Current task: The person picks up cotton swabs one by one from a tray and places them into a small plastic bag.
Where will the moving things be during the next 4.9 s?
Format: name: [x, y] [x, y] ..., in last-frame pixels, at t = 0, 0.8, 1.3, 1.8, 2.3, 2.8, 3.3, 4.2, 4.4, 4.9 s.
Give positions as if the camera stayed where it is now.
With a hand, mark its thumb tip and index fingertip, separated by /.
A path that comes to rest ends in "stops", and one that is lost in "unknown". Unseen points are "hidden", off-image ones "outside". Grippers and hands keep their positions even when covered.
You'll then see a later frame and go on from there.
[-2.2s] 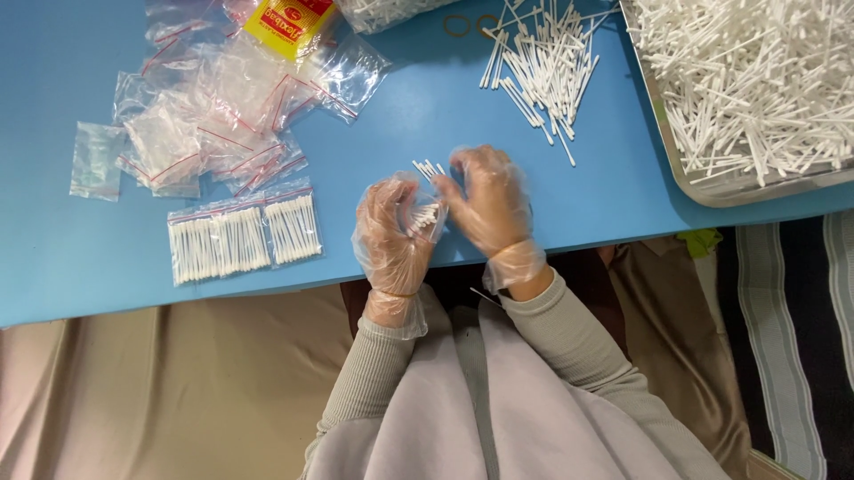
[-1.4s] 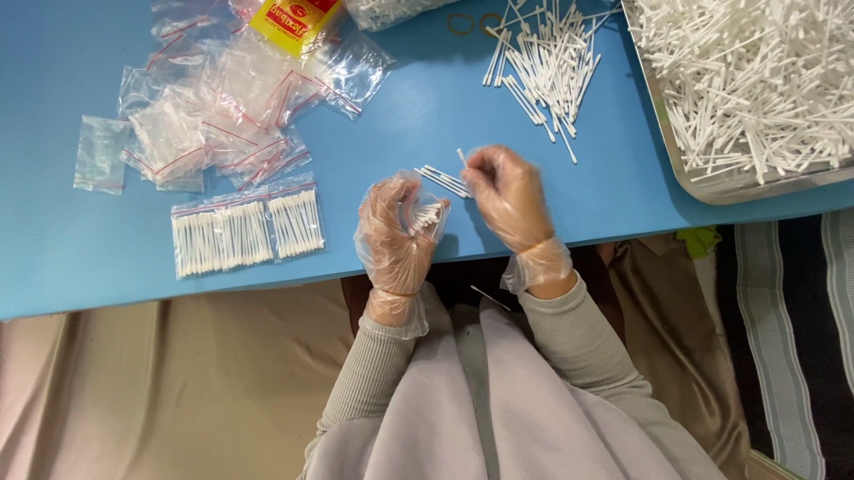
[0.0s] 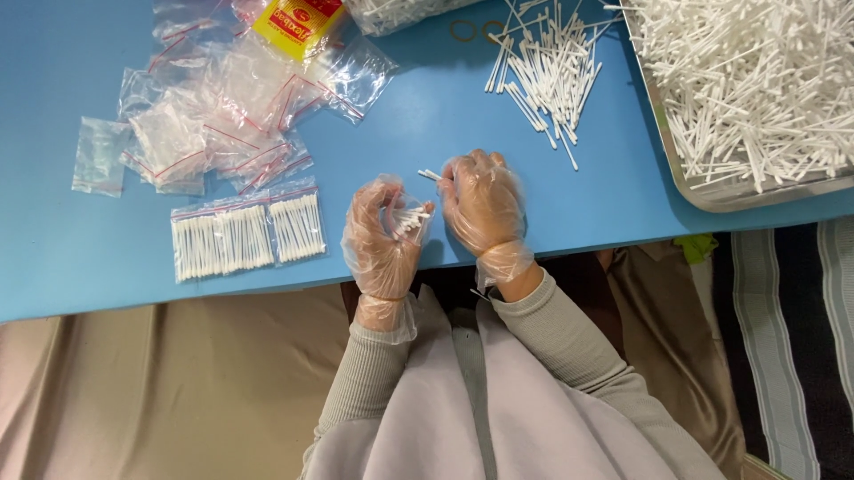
small clear zip bag of cotton swabs: [410, 221] [435, 228] [462, 237] [425, 230] [422, 232] [456, 240] [438, 236] [409, 229] [427, 229] [450, 239]
white cotton swab: hidden [491, 165] [482, 227] hidden hidden hidden hidden hidden hidden hidden
white cotton swab: hidden [482, 180] [482, 180] [474, 167] [481, 148] [473, 224] hidden hidden hidden hidden
white cotton swab: hidden [456, 181] [456, 181] [456, 181] [456, 181] [456, 181] [456, 181] [469, 166] [495, 178] hidden
left hand: [435, 198]/[397, 187] [459, 208]/[426, 194] [482, 221]/[453, 200] [451, 212]/[414, 192] [449, 212]/[412, 193] [476, 226]/[449, 204] [468, 221]/[434, 204] [438, 211]/[399, 197] [456, 211]/[422, 196] [469, 210]/[443, 194]
right hand: [441, 186]/[452, 182] [481, 172]/[491, 161] [492, 229]/[499, 227] [470, 164]/[481, 157] [483, 146]/[488, 150] [482, 222]/[491, 220] [474, 206]/[473, 203] [468, 168]/[469, 154] [496, 161]/[492, 140] [453, 222]/[453, 222]

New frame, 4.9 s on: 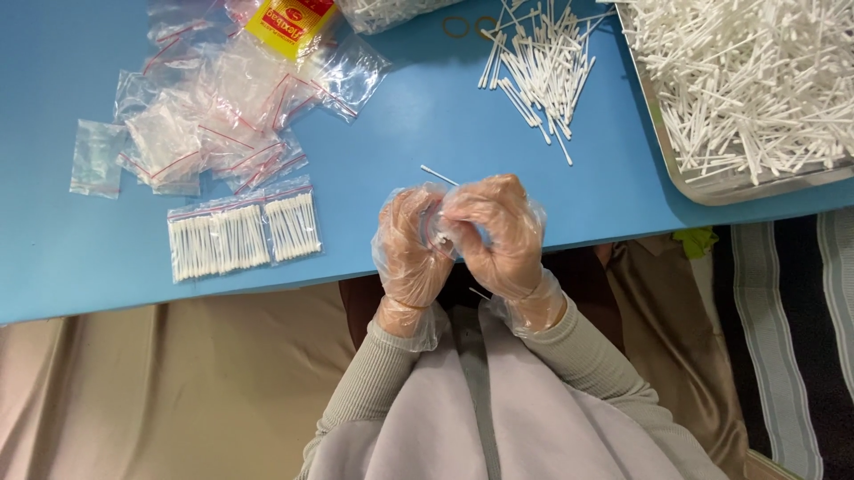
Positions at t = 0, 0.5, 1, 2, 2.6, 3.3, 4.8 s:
small clear zip bag of cotton swabs: [443, 235] [404, 228] [425, 231] [454, 236] [444, 229] [447, 230] [470, 217]
white cotton swab: [442, 176] [434, 172] [465, 155] [460, 225] [449, 217] [454, 216] hidden
left hand: [462, 206]/[435, 190] [435, 204]/[394, 191] [452, 213]/[414, 197] [479, 209]/[436, 185] [477, 227]/[440, 192] [472, 212]/[444, 198] [473, 231]/[464, 227]
right hand: [445, 217]/[445, 218] [428, 179]/[435, 163] [465, 158]/[467, 143] [474, 221]/[482, 219] [458, 209]/[463, 204] [459, 216]/[465, 211] [512, 203]/[519, 196]

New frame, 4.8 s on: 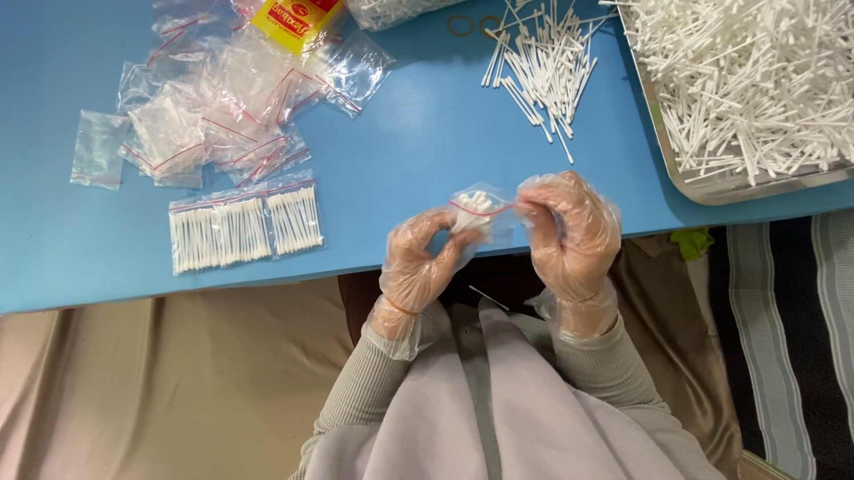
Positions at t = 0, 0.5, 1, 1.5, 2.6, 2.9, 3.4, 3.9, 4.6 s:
left hand: [478, 228]/[469, 224] [475, 230]/[469, 219] [478, 227]/[474, 219] [479, 236]/[473, 233] [469, 215]/[463, 195] [474, 219]/[468, 203] [476, 221]/[478, 202] [480, 220]/[472, 208] [484, 222]/[483, 217]
right hand: [519, 200]/[526, 193] [470, 243]/[476, 225] [475, 231]/[479, 224] [477, 237]/[483, 224] [471, 218]/[473, 195] [474, 227]/[475, 207] [477, 228]/[483, 206] [477, 220]/[484, 216] [490, 220]/[495, 217]

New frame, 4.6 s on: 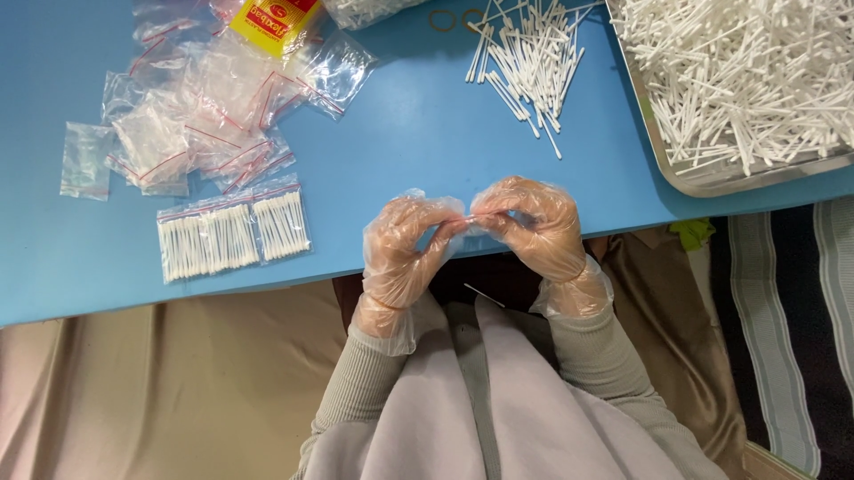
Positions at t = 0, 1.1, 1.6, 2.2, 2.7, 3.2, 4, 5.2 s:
right hand: [472, 220]/[477, 217] [470, 224]/[484, 218] [490, 224]/[506, 219] [507, 216]/[511, 217] [487, 217]/[487, 218] [483, 225]/[484, 220] [479, 216]/[477, 220] [469, 222]/[472, 197]

